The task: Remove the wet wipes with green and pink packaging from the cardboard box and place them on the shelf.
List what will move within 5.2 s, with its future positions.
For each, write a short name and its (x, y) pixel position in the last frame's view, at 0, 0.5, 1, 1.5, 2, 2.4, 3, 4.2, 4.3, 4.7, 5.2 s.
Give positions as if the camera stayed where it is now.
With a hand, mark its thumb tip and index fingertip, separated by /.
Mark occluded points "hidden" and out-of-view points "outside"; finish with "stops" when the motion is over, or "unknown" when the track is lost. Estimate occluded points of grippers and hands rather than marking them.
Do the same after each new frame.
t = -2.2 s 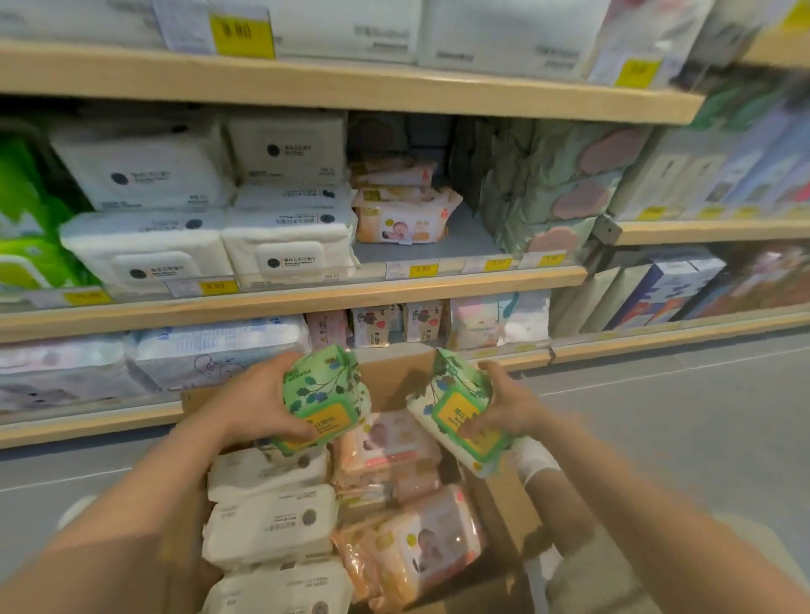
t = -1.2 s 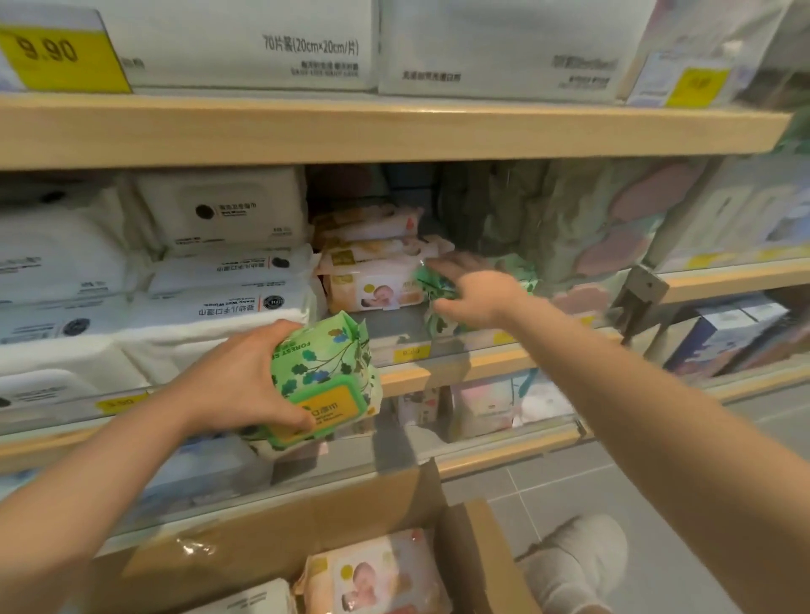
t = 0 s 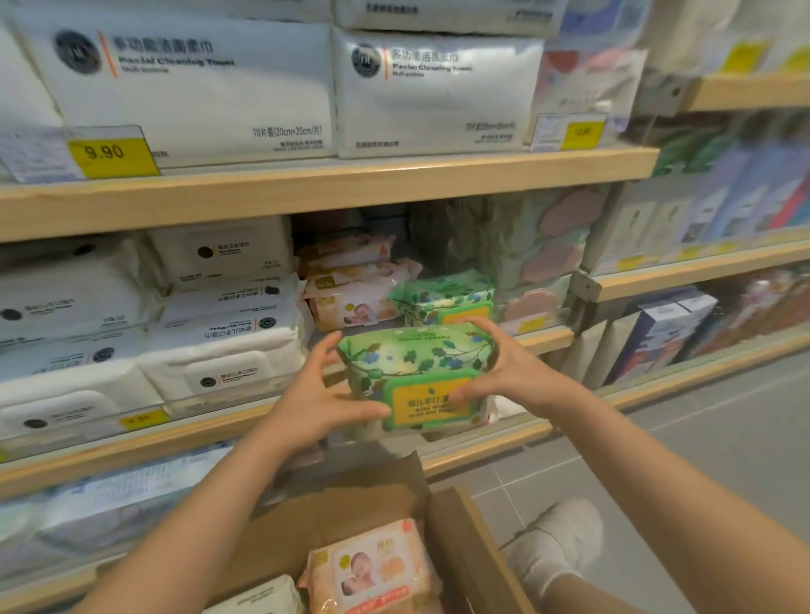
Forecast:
green wet wipes pack: (418, 376) (422, 306) (450, 256) (450, 256) (461, 263) stops
pink baby wipes pack: (370, 568) (370, 568) (370, 568) (370, 568) (370, 568) (370, 568) (399, 572) (516, 542) (512, 537) (492, 494) (415, 373)
pink baby wipes pack: outside outside outside outside outside outside outside outside outside outside (185, 353)
left hand: (399, 418)/(351, 328) (431, 341)/(379, 303) (459, 280)/(430, 301) (463, 278)/(423, 298) (268, 513)/(266, 479) outside outside outside outside outside/(354, 565) (189, 422)/(160, 311)
right hand: (454, 401)/(445, 328) (490, 332)/(496, 305) (509, 348)/(510, 312) (509, 353)/(511, 314) (439, 438)/(436, 390) (337, 571)/(335, 526) outside/(332, 546) (483, 604)/(498, 508) (480, 599)/(499, 505) (463, 574)/(476, 475) (386, 451)/(393, 352)

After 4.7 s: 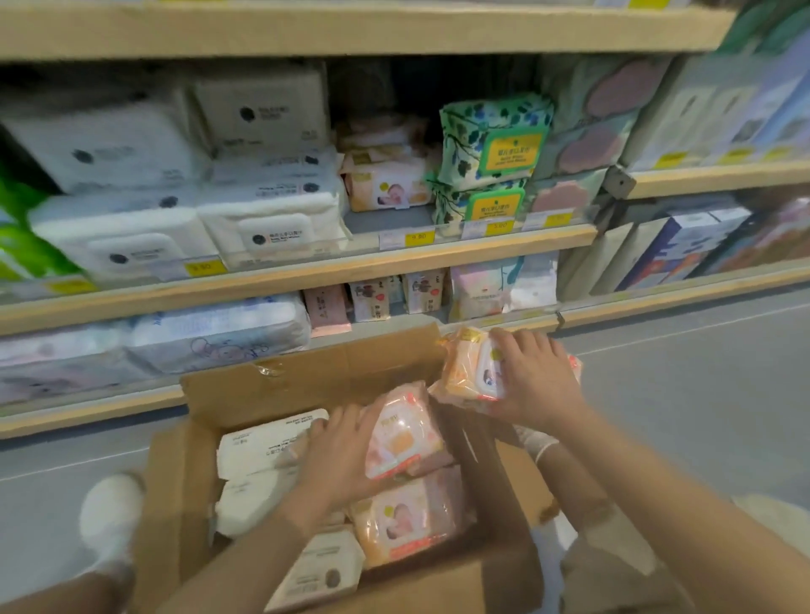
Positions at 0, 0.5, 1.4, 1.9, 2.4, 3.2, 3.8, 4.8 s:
pink baby wipes pack: (496, 370) (439, 258) (368, 212) (376, 222) (380, 219) (383, 209) (382, 202) (385, 212)
pink baby wipes pack: (386, 437) (243, 198) (221, 165) (224, 152) (214, 157) stops
left hand: (397, 478)/(382, 391) (253, 257)/(225, 151) (226, 214)/(212, 124) (264, 201)/(228, 176) (293, 211)/(275, 159) (339, 220)/(323, 202) (350, 218)/(329, 185) (385, 215)/(364, 190)
right hand: (471, 401)/(489, 333) (417, 300)/(429, 215) (359, 212)/(352, 152) (370, 236)/(371, 169) (353, 229)/(368, 171) (352, 204)/(380, 176) (351, 200)/(371, 165) (385, 221)/(394, 192)

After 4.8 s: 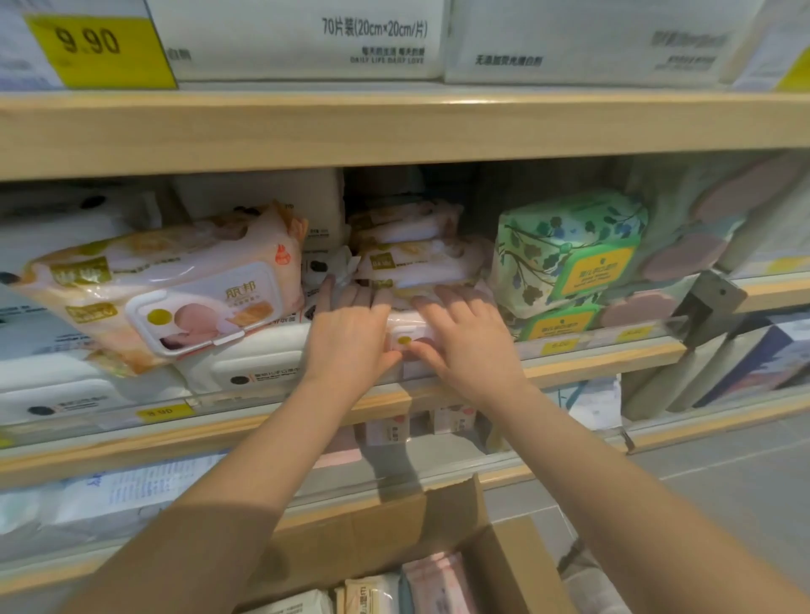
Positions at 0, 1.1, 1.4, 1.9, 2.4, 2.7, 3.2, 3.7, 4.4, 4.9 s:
pink baby wipes pack: (411, 329) (442, 315) (415, 327) (415, 327) (415, 327) (415, 327) (415, 327) (414, 327) (403, 324) (402, 331)
pink baby wipes pack: (177, 291) (177, 291) (192, 286) (200, 280) (375, 233) (408, 233) (422, 232) (421, 229) (421, 236) (421, 236)
left hand: (413, 341)/(385, 306) (446, 325)/(421, 272) (215, 337)/(111, 258) (205, 307)/(157, 308) (351, 262)/(324, 265) (415, 258)/(340, 210) (432, 252)/(364, 239) (412, 248)/(362, 228) (381, 321)/(351, 272) (379, 308)/(359, 295)
right hand: (413, 346)/(424, 306) (499, 282)/(525, 211) (317, 328)/(352, 273) (247, 301)/(291, 294) (452, 348)/(457, 295) (471, 361)/(470, 306) (470, 363)/(470, 307) (422, 331)/(441, 298) (390, 348)/(401, 295) (376, 330)/(406, 302)

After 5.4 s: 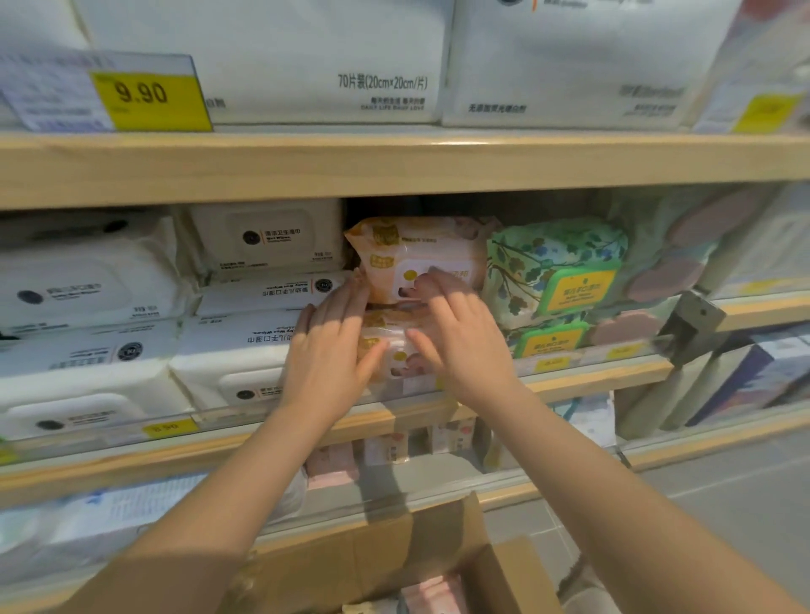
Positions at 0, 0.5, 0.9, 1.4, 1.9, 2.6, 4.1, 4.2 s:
pink baby wipes pack: (420, 260) (417, 264) (416, 244) stops
pink baby wipes pack: hidden hidden outside outside outside outside (367, 385) (365, 394)
white wet wipes pack: hidden hidden outside outside outside outside (69, 309) (55, 310)
left hand: (385, 337)/(359, 286) (388, 305)/(357, 263) (334, 568)/(319, 496) outside outside outside (62, 336)/(80, 256) (76, 338)/(66, 250)
right hand: (406, 327)/(420, 281) (429, 316)/(437, 258) (425, 481)/(418, 407) outside outside outside (358, 432)/(360, 339) (358, 438)/(358, 345)

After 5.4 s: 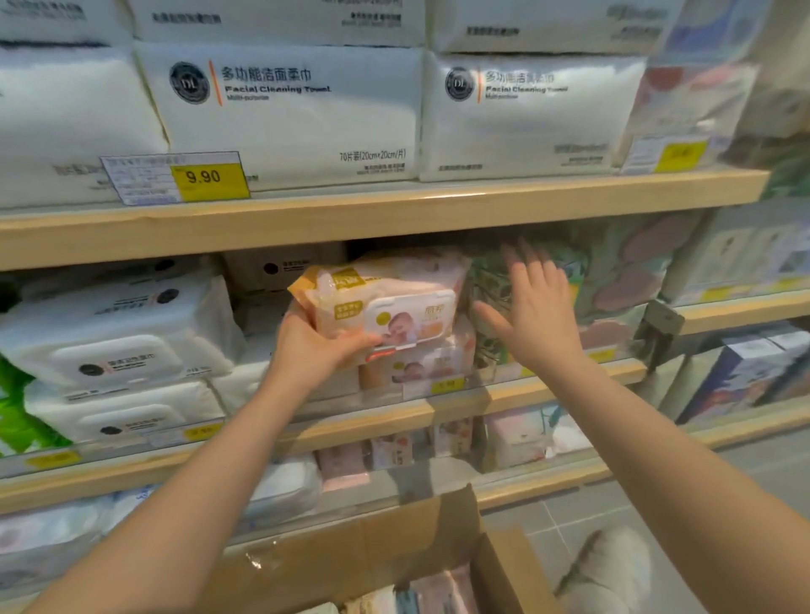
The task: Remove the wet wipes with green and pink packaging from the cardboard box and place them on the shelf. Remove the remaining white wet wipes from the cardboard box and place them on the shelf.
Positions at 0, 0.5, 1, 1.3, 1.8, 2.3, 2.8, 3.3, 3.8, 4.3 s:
pink baby wipes pack: (386, 304) (412, 313) (408, 306) (399, 310) (409, 311) stops
white wet wipes pack: (120, 332) (120, 332) (120, 332) (120, 332) (120, 332) (115, 332) (82, 339) stops
left hand: (379, 338)/(339, 293) (417, 334)/(373, 330) (409, 331)/(359, 314) (392, 357)/(350, 317) (118, 409)/(58, 368) (101, 364)/(48, 335) (60, 370)/(12, 353) outside outside outside
right hand: (478, 300)/(509, 248) (494, 293)/(507, 267) (485, 298)/(507, 267) (442, 316)/(461, 277) (226, 387)/(246, 316) (152, 338)/(187, 281) (136, 337)/(154, 287) (226, 559)/(222, 496) outside outside

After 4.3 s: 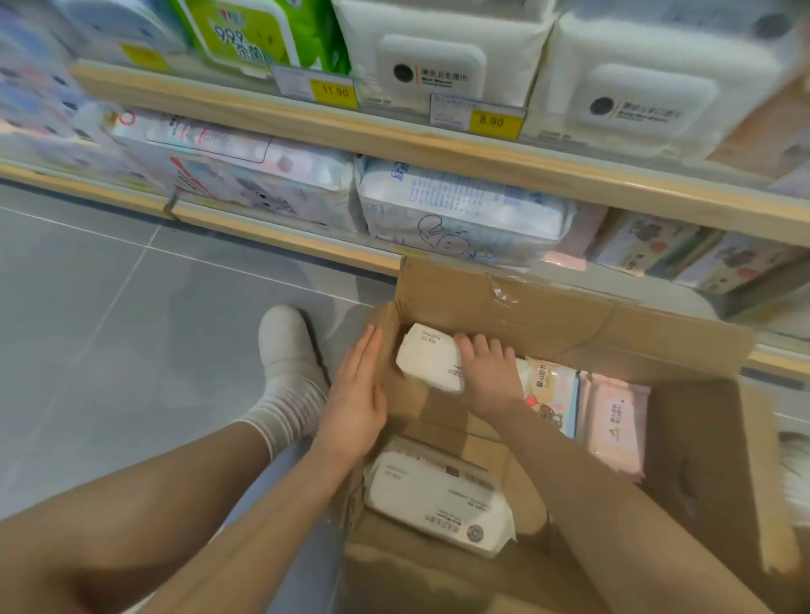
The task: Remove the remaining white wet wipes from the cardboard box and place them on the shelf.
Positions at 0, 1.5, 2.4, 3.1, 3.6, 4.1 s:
white wet wipes pack: (449, 361) (738, 389) outside outside outside outside
white wet wipes pack: (439, 500) (475, 423) (369, 125) (399, 122) (418, 116) (430, 115)
left hand: (374, 384)/(378, 326) (471, 449)/(516, 368) (385, 196)/(386, 29) (399, 193)/(418, 38) (415, 185)/(442, 34) (430, 188)/(457, 43)
right hand: (448, 396)/(458, 341) (712, 425)/(788, 336) (734, 6)/outside outside outside outside

